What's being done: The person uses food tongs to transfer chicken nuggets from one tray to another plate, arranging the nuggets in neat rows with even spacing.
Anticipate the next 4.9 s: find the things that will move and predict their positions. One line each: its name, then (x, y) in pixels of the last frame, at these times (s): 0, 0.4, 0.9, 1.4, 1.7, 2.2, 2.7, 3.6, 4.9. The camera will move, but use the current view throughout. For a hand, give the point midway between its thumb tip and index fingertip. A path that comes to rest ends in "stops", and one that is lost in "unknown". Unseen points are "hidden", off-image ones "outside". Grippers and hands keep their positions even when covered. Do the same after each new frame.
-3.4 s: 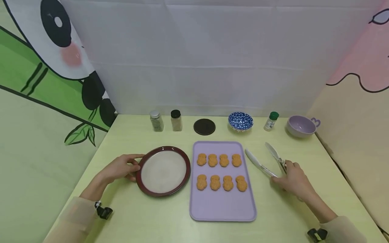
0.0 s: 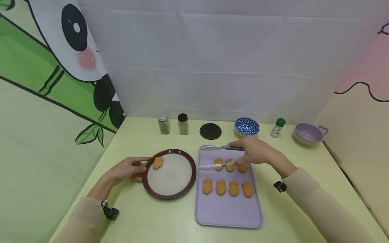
metal food tongs: (227, 156) (245, 160) (242, 158) (199, 157) (189, 157) (190, 157) (241, 156) (255, 159) (200, 158)
chicken nugget: (219, 163) (219, 163) (217, 161) (177, 160) (168, 162) stops
chicken nugget: (230, 165) (230, 165) (230, 165) (230, 165) (230, 165) (230, 165) (230, 165) (229, 163) (176, 163)
right hand: (224, 155) (242, 158) (239, 157) (199, 155) (188, 156) (188, 156) (238, 156) (252, 158) (198, 156)

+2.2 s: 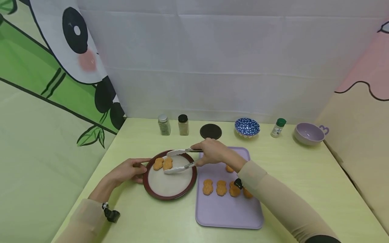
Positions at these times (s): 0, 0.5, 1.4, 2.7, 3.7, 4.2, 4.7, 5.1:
metal food tongs: (190, 158) (241, 157) (255, 160) (200, 158) (270, 161) (268, 162) (225, 155) (209, 158)
chicken nugget: (229, 169) (229, 169) (229, 163) (177, 164) stops
chicken nugget: (243, 167) (243, 167) (243, 167) (243, 167) (243, 167) (243, 165) (200, 160) (188, 164)
right hand: (188, 156) (238, 156) (253, 158) (198, 157) (268, 159) (266, 160) (223, 154) (207, 156)

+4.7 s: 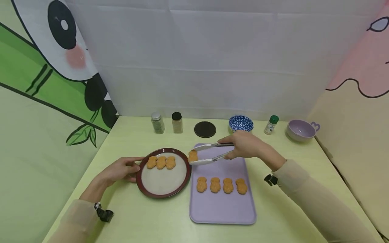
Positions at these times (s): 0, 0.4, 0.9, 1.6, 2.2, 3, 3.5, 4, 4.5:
metal food tongs: (218, 152) (203, 156) (203, 156) (226, 178) (223, 174) (170, 171) (172, 170) (232, 175) (241, 180)
chicken nugget: (193, 157) (181, 161) stops
chicken nugget: (202, 184) (202, 184) (202, 184) (202, 184) (196, 178) (147, 176) stops
right hand: (216, 151) (201, 154) (200, 154) (226, 175) (221, 172) (168, 169) (172, 169) (231, 173) (241, 179)

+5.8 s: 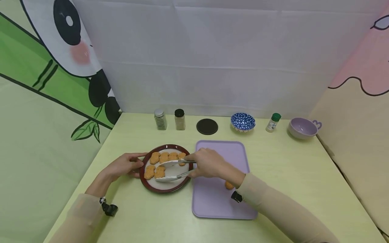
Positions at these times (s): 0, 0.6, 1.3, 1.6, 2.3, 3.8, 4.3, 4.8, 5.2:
metal food tongs: (183, 169) (225, 167) (257, 178) (257, 177) (198, 167) (266, 178) (270, 179) (259, 170) (214, 161)
chicken nugget: (229, 185) (229, 185) (229, 185) (232, 180) (175, 172) (169, 173) stops
chicken nugget: (245, 183) (245, 183) (245, 183) (245, 183) (245, 183) (245, 183) (243, 181) (230, 172) (187, 167)
right hand: (180, 168) (224, 165) (257, 175) (256, 175) (198, 167) (266, 176) (271, 177) (258, 168) (214, 160)

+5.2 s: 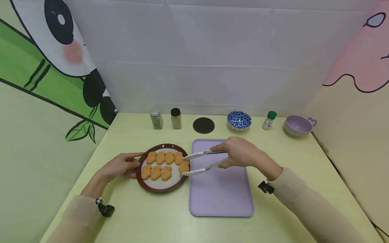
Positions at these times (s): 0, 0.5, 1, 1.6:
metal food tongs: (210, 160) (200, 164) (200, 164) (251, 151)
chicken nugget: (184, 167) (177, 171) stops
right hand: (210, 159) (199, 162) (198, 162) (249, 151)

